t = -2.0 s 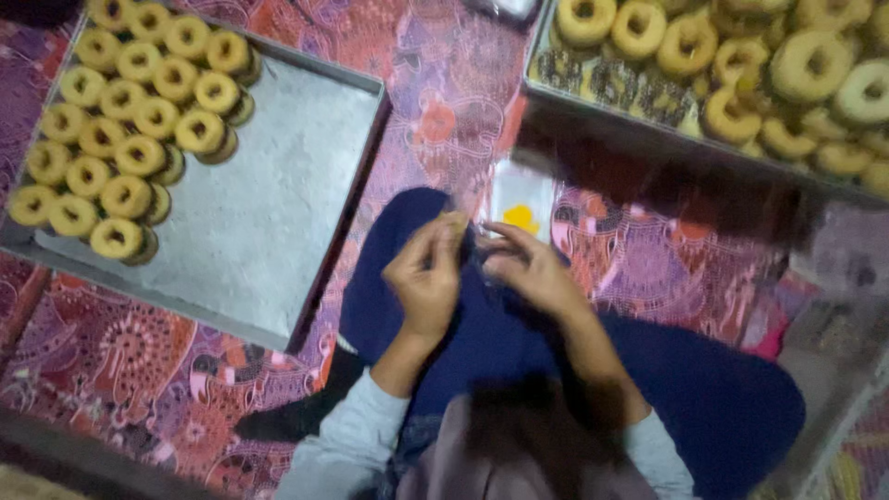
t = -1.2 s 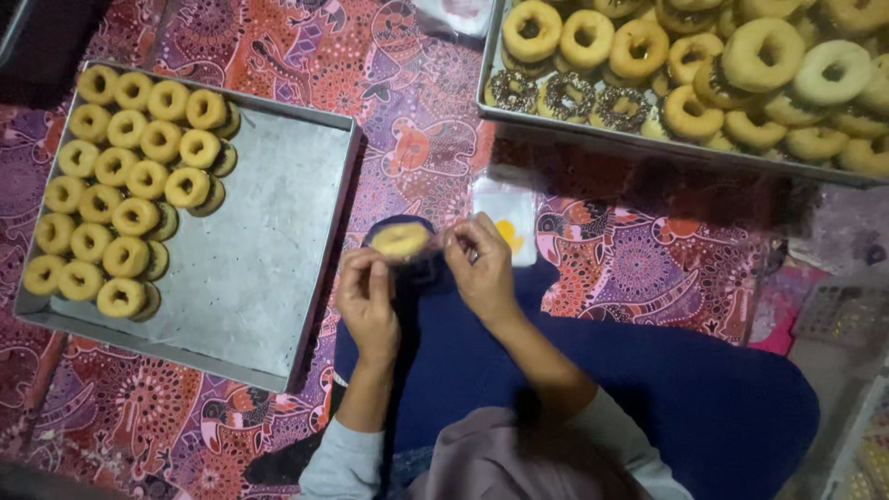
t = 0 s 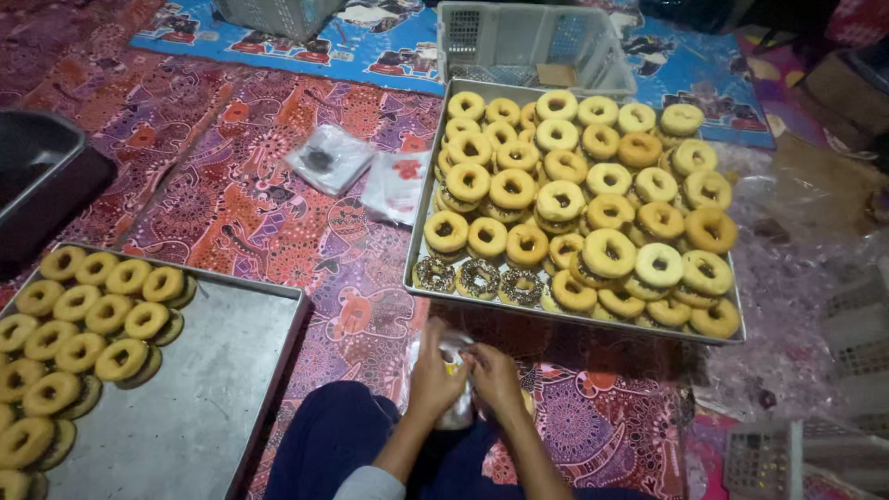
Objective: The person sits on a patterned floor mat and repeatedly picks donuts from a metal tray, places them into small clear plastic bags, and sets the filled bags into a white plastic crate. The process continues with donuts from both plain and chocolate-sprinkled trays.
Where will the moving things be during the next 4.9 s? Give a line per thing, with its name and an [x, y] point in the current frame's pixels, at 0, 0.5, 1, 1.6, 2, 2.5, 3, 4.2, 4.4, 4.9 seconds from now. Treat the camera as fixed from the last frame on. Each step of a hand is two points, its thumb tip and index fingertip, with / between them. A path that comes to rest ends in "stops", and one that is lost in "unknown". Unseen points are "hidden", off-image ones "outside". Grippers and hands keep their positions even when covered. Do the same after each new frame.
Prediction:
chocolate-sprinkled donut: [608, 253] [608, 253] [602, 264] [484, 354] [484, 350] [408, 444] [360, 450] outside outside [358, 477]
clear plastic bag with yellow logo: [447, 367] [496, 335] [485, 335] [476, 343] [479, 346] [402, 440] [356, 450] outside [345, 498] [356, 470]
left hand: [461, 357]/[447, 327] [490, 375]/[493, 358] [439, 303]/[451, 305] [418, 305]/[444, 288] [508, 406]/[452, 358] [426, 453]/[427, 443] [379, 439]/[366, 412] [350, 437]/[357, 428] [342, 441]/[349, 434] [318, 437]/[352, 429]
right hand: [466, 352]/[464, 343] [494, 363]/[496, 330] [573, 286]/[627, 238] [487, 380]/[505, 341] [495, 371]/[508, 334] [437, 411]/[436, 397] [413, 413]/[420, 364] [356, 450]/[345, 426] [410, 397]/[410, 373] [384, 442]/[373, 426]

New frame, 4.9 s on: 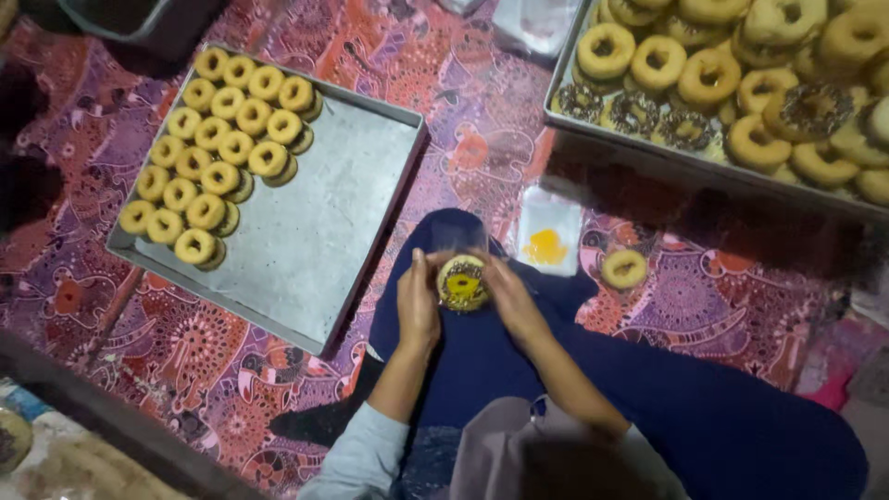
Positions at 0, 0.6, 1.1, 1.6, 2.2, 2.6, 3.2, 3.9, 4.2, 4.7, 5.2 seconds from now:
chocolate-sprinkled donut: [463, 283] [461, 268] [625, 245] [630, 268] stops
clear plastic bag with yellow logo: [463, 276] [462, 261] [625, 245] [630, 268] stops
chocolate-sprinkled donut: [813, 110] [813, 110] [813, 110] [813, 110] [813, 110] [813, 110] [612, 190] [570, 195] [530, 223] [501, 254] [467, 288]
clear plastic bag with yellow logo: [547, 233] [547, 233] [543, 226] [566, 205] [665, 165] [629, 162] [588, 162] [562, 190] [522, 221] [488, 254] [467, 285]
left hand: [420, 246]/[451, 247] [430, 252]/[433, 270] [549, 197]/[551, 173] [582, 207]/[575, 174] [622, 211]/[623, 176] [574, 116]/[580, 116] [523, 132]/[557, 114] [569, 264]/[528, 201] [540, 270]/[513, 242] [510, 288]/[504, 264] [445, 279]/[451, 272]
right hand: [479, 266]/[468, 251] [489, 259]/[494, 264] [642, 245]/[652, 238] [585, 194]/[583, 189] [622, 211]/[631, 181] [744, 140]/[862, 66] [596, 220]/[636, 176] [570, 223]/[599, 175] [537, 249]/[557, 204] [522, 269]/[519, 235] [501, 274]/[507, 259]

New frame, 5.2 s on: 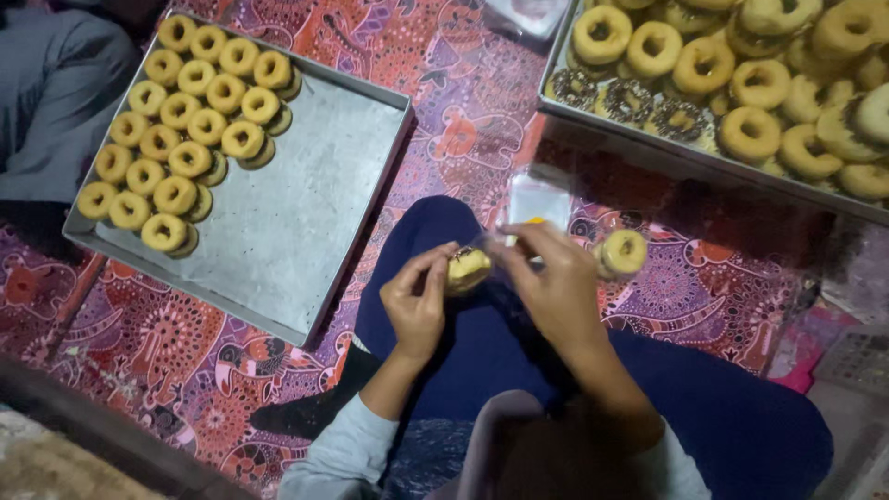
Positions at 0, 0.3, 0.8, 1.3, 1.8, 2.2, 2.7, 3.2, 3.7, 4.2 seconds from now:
donut in clear plastic bag: [611, 261] [611, 261] [611, 261] [611, 261] [611, 261] [623, 273] [634, 278] outside outside outside
chocolate-sprinkled donut: [624, 251] [624, 251] [624, 251] [624, 251] [624, 251] [632, 266] [639, 272] outside outside outside
clear plastic bag with yellow logo: [624, 251] [624, 251] [624, 251] [624, 251] [624, 251] [632, 266] [639, 272] outside outside outside
chocolate-sprinkled donut: [467, 267] [448, 294] [450, 282] [474, 283] [493, 253] [652, 251] [660, 261] outside outside outside
clear plastic bag with yellow logo: [469, 262] [449, 286] [454, 278] [476, 274] [495, 252] [655, 250] [665, 260] outside outside outside
left hand: [442, 259]/[448, 252] [433, 249]/[441, 243] [434, 254]/[440, 242] [440, 251]/[452, 250] [468, 270]/[462, 274] [621, 246]/[600, 246] [623, 246]/[616, 236] [558, 194]/[563, 173] [557, 204]/[556, 187] [534, 203]/[531, 202]
right hand: [500, 254]/[507, 238] [461, 268]/[463, 258] [531, 246]/[532, 238] [498, 250]/[484, 246] [508, 269]/[517, 266] [655, 256]/[652, 260] [649, 262]/[639, 251] outside outside [602, 244]/[611, 226]

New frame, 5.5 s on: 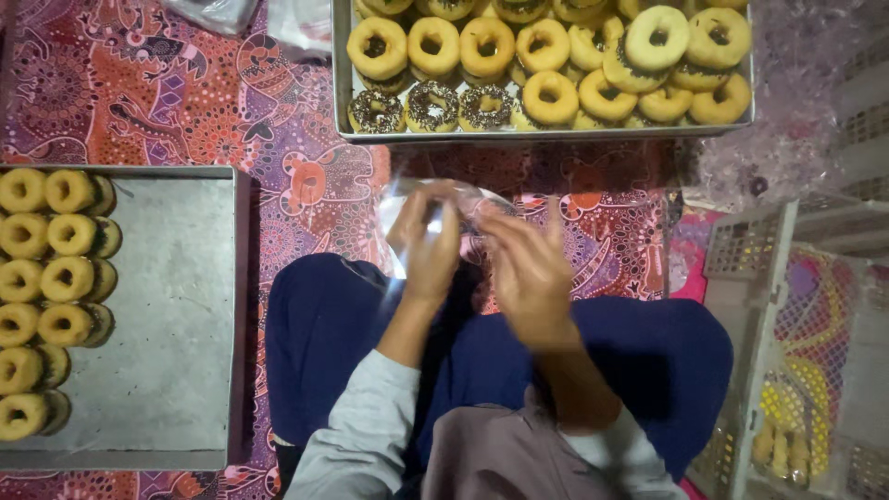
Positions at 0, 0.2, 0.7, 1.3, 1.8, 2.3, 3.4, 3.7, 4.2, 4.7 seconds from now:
chocolate-sprinkled donut: [549, 97] [549, 97] [542, 92] [416, 202] [403, 199] [346, 340] [352, 327] [344, 311] [481, 253] hidden
clear plastic bag with yellow logo: [456, 215] [487, 179] [423, 185] [413, 195] [412, 199] [355, 320] [356, 314] [348, 306] [483, 251] hidden
clear plastic bag with yellow logo: hidden hidden hidden hidden [379, 251] [379, 251] [379, 251] [379, 251] [418, 240] [417, 210]
left hand: [452, 196]/[453, 188] [487, 229]/[478, 224] [388, 167]/[379, 159] [370, 168]/[406, 149] [467, 273]/[465, 256] [328, 301]/[342, 292] [317, 296]/[329, 292] [307, 305]/[314, 318] [404, 215]/[406, 208] [408, 191]/[393, 160]
right hand: [486, 224]/[485, 195] [479, 215]/[480, 178] [523, 101]/[562, 52] [429, 231]/[443, 183] [427, 227]/[436, 184] [357, 323]/[366, 320] [370, 280]/[362, 279] [371, 282]/[378, 288] [488, 223]/[495, 218] [441, 201]/[440, 184]

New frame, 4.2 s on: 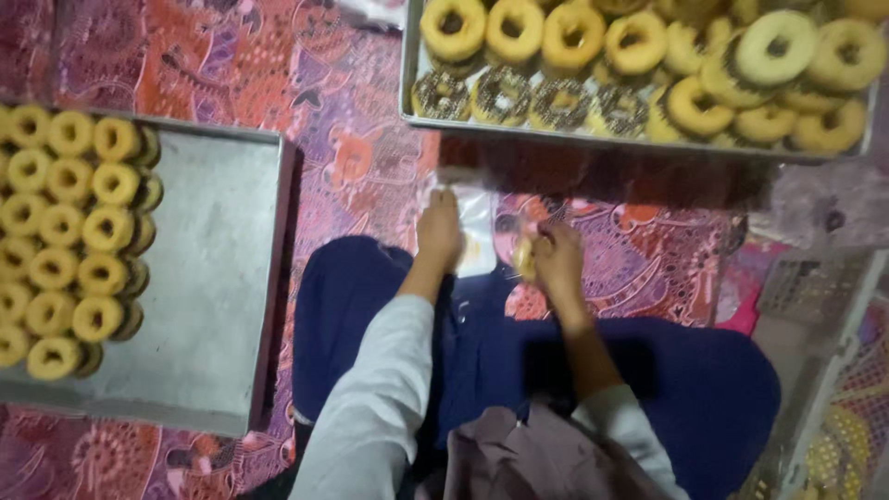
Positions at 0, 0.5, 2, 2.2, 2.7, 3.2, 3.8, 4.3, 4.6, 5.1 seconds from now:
chocolate-sprinkled donut: [526, 256] hidden hidden hidden hidden [543, 272] stops
clear plastic bag with yellow logo: [526, 253] hidden hidden hidden hidden [543, 272] stops
pale chocolate-sprinkled donut: [776, 47] [776, 47] [548, 188] [551, 173] [497, 175] [399, 332] [402, 326] [382, 331] [377, 292] [482, 256]
clear plastic bag with yellow logo: [465, 233] [482, 210] [534, 161] [535, 159] [499, 187] [394, 332] [395, 327] [377, 326] [375, 293] [482, 257]
left hand: [451, 202]/[454, 195] [469, 184]/[459, 148] [466, 111]/[501, 83] [518, 149]/[543, 120] [551, 267]/[552, 245] [382, 296]/[387, 288] [392, 302]/[396, 292] [327, 290]/[344, 269] [350, 288]/[355, 287] [459, 257]/[449, 259]
right hand: [539, 226]/[545, 221] [502, 200]/[504, 182] [544, 227]/[588, 169] [543, 215]/[587, 161] [553, 195]/[563, 157] [428, 291]/[427, 281] [410, 281]/[410, 265] [414, 301]/[406, 283] [421, 263]/[421, 267] [494, 240]/[507, 224]

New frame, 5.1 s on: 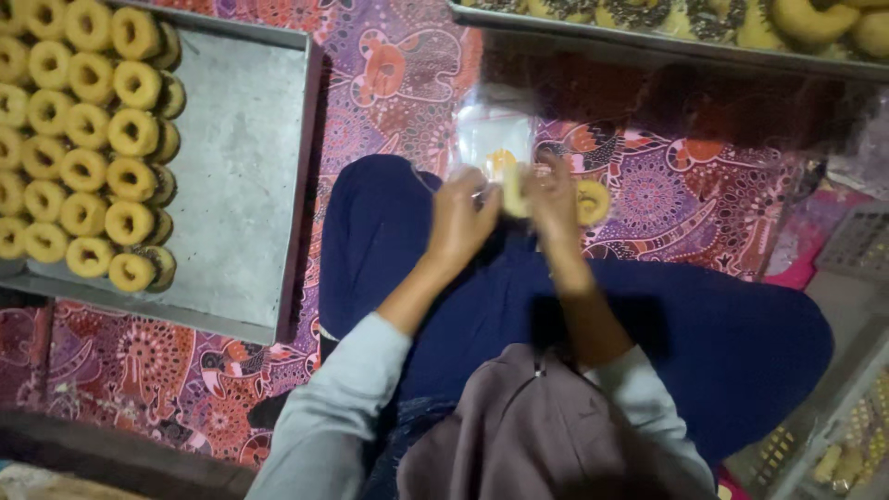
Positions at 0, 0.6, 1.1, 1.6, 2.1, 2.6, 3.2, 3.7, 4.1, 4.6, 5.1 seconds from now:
pale chocolate-sprinkled donut: [514, 189] hidden hidden hidden hidden [593, 200] stops
clear plastic bag with yellow logo: [514, 189] hidden hidden hidden hidden [593, 200] stops
chocolate-sprinkled donut: outside outside outside outside outside outside outside outside [714, 124] [576, 88] [473, 226]
clear plastic bag with yellow logo: [495, 143] [532, 139] [568, 92] [596, 93] [572, 128] [439, 123] [642, 127] [592, 95] [544, 71] [574, 75] [447, 238]
left hand: [489, 189]/[478, 191] [521, 151]/[521, 140] [525, 121]/[527, 103] [547, 134]/[532, 112] [527, 155]/[530, 162] [376, 120]/[382, 129] [553, 158]/[592, 132] [508, 46]/[533, 42] [462, 61]/[512, 40] [560, 135]/[566, 101] [453, 243]/[454, 236]
right hand: [525, 175]/[540, 159] [545, 125]/[571, 105] [572, 141]/[573, 126] [540, 192]/[545, 154] [544, 192]/[548, 155] [543, 228]/[560, 172] [569, 199]/[566, 169] [792, 33]/outside [673, 185]/[723, 98] [560, 123]/[607, 55] [478, 240]/[467, 206]

